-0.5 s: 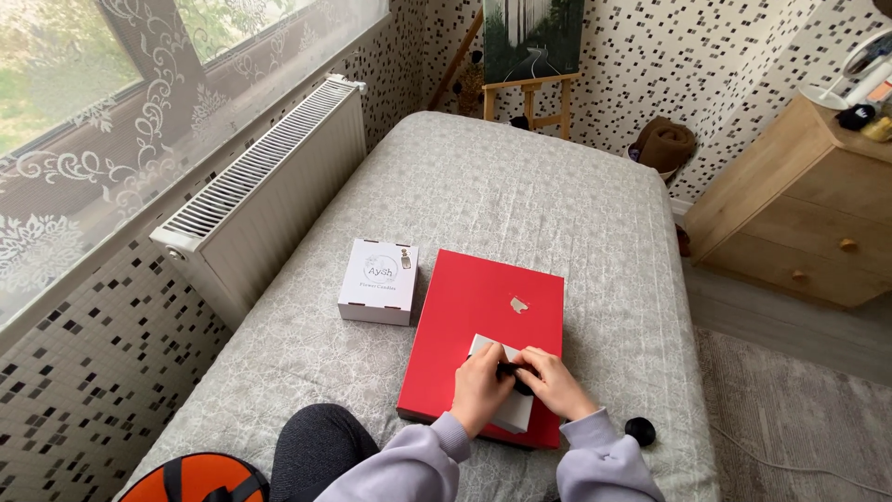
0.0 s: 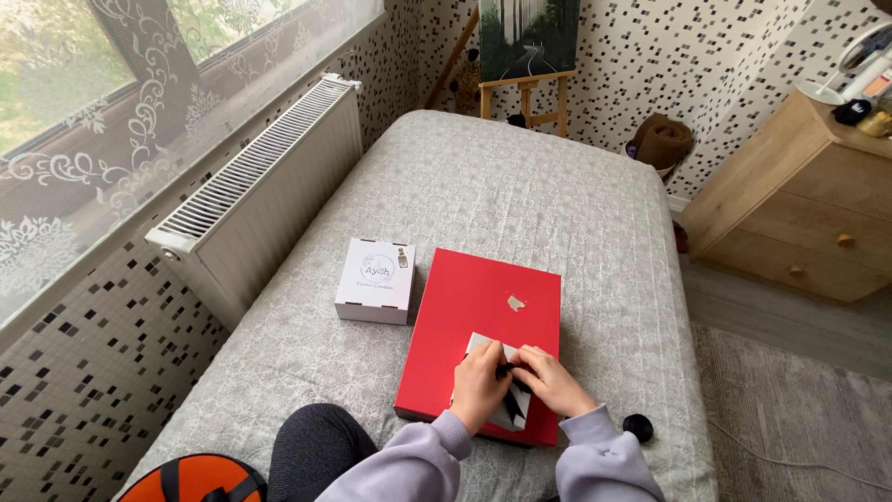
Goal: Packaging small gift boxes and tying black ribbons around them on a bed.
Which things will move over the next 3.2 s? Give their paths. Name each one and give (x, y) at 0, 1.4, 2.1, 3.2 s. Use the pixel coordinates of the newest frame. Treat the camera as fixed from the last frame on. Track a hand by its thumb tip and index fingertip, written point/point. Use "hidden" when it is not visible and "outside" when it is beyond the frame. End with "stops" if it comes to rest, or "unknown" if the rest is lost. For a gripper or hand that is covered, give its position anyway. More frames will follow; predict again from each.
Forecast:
left hand: (505, 372)/(499, 366) (499, 366)/(494, 365) (497, 368)/(496, 367) (481, 393)/(483, 391)
right hand: (510, 370)/(513, 373) (513, 362)/(504, 362) (510, 365)/(508, 369) (519, 350)/(517, 354)

